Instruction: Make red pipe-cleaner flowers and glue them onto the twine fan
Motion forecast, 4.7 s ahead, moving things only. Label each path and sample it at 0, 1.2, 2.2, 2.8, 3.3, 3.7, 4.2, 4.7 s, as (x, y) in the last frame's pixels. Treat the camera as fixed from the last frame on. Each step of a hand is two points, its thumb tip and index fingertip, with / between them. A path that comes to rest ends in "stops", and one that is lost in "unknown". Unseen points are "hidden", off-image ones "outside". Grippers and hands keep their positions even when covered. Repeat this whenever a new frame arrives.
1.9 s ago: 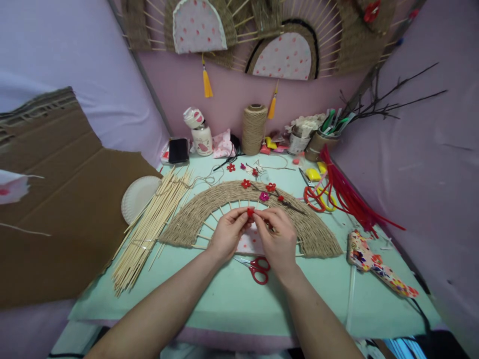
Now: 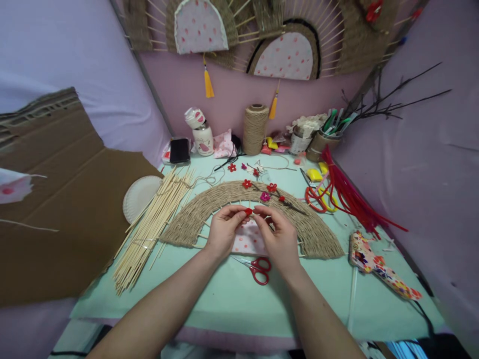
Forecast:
small red pipe-cleaner flower: (249, 212) (248, 213) (248, 211) (250, 213) (250, 213) (248, 212) (249, 213) (255, 220)
left hand: (248, 212)/(246, 210) (248, 214)/(245, 211) (248, 213)/(244, 211) (252, 216)/(251, 209) (250, 214)/(248, 208) (249, 213)/(247, 209) (251, 216)/(248, 210) (254, 223)/(256, 219)
right hand: (258, 215)/(253, 209) (260, 214)/(255, 212) (258, 214)/(254, 209) (256, 217)/(252, 214) (254, 217)/(251, 215) (254, 217)/(249, 216) (255, 217)/(252, 219) (257, 220)/(263, 218)

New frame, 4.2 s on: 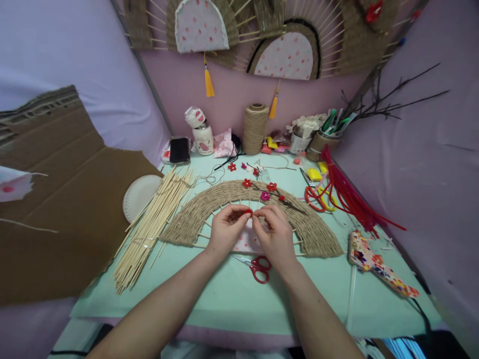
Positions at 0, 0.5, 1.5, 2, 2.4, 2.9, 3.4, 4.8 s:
small red pipe-cleaner flower: (249, 212) (255, 219) (252, 213) (250, 214) (252, 217) (251, 212) (268, 232) (246, 211)
floral-patterned hot glue gun: (376, 264) (376, 264) (376, 264) (376, 264) (376, 264) (376, 264) (376, 264) (401, 276)
left hand: (251, 215)/(249, 209) (255, 222)/(256, 218) (252, 216)/(252, 210) (248, 217)/(252, 204) (247, 222)/(256, 205) (249, 216)/(254, 210) (267, 236)/(274, 228) (245, 211)/(243, 206)
right hand: (256, 216)/(252, 218) (257, 219)/(263, 217) (256, 215)/(254, 216) (253, 215)/(253, 218) (253, 216)/(252, 221) (256, 214)/(250, 215) (271, 236)/(263, 236) (372, 284)/(356, 270)

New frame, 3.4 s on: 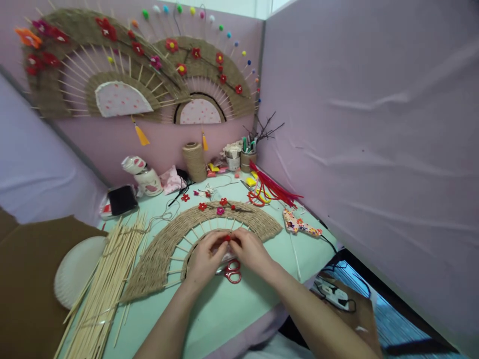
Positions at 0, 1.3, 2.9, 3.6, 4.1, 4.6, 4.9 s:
small red pipe-cleaner flower: (228, 238) (205, 229) (215, 237) (204, 215) (214, 204) stops
floral-patterned hot glue gun: (299, 225) (299, 225) hidden (283, 227) (308, 230) stops
left hand: (227, 242)/(231, 233) (204, 230)/(202, 226) (213, 235)/(213, 234) (205, 216)/(202, 215) (212, 203)/(215, 205) stops
right hand: (232, 241)/(226, 244) (292, 238)/(288, 236) unknown

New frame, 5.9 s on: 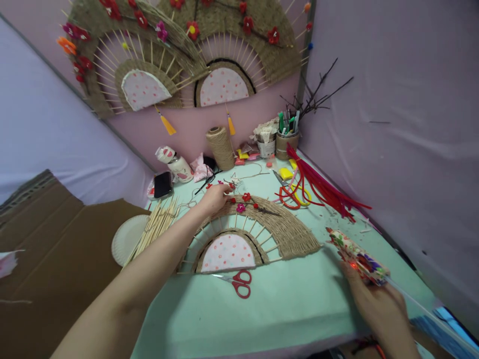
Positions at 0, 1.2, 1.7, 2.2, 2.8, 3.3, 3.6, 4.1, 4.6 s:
floral-patterned hot glue gun: (358, 258) (356, 258) (356, 259) (359, 260) (359, 267) (332, 260) (319, 256) stops
left hand: (229, 195)/(233, 193) (234, 198)/(237, 200) (234, 199)/(237, 202) (234, 200)/(237, 203) (224, 215)/(225, 205) (218, 222)/(221, 215) (221, 227)/(223, 221) (223, 229)/(226, 228) (222, 202)/(226, 203)

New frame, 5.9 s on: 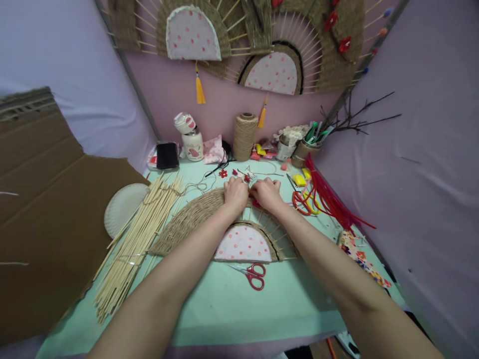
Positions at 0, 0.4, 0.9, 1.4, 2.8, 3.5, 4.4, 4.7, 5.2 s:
left hand: (248, 188)/(248, 192) (248, 189)/(248, 193) (248, 189)/(248, 193) (241, 188)/(241, 189) (225, 207)/(227, 207) (224, 207)/(226, 207) (250, 193)/(252, 196) stops
right hand: (254, 190)/(252, 195) (253, 190)/(252, 195) (254, 190)/(252, 196) (256, 188)/(254, 192) (251, 192)/(250, 198) (251, 198)/(246, 197) (306, 247)/(294, 241) (331, 263)/(316, 254) (337, 268)/(325, 261)

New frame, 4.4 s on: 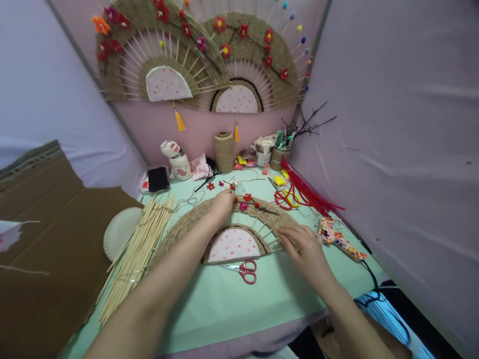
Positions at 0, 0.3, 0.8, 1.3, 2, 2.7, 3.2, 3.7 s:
floral-patterned hot glue gun: (338, 239) (338, 239) (338, 239) (338, 239) (338, 239) (332, 234) (348, 234) (332, 242)
left hand: (235, 200)/(238, 202) (236, 202)/(239, 202) (236, 201)/(238, 203) (235, 200)/(236, 203) (208, 216)/(206, 221) (205, 225)/(207, 229) (205, 226)/(206, 230) (202, 217)/(203, 221)
right hand: (283, 235)/(274, 233) (303, 244)/(293, 240) (312, 248)/(303, 246) (316, 252)/(309, 249) (355, 243)/(352, 236) (335, 241)/(339, 229) (350, 243)/(348, 234) (319, 250)/(325, 270)

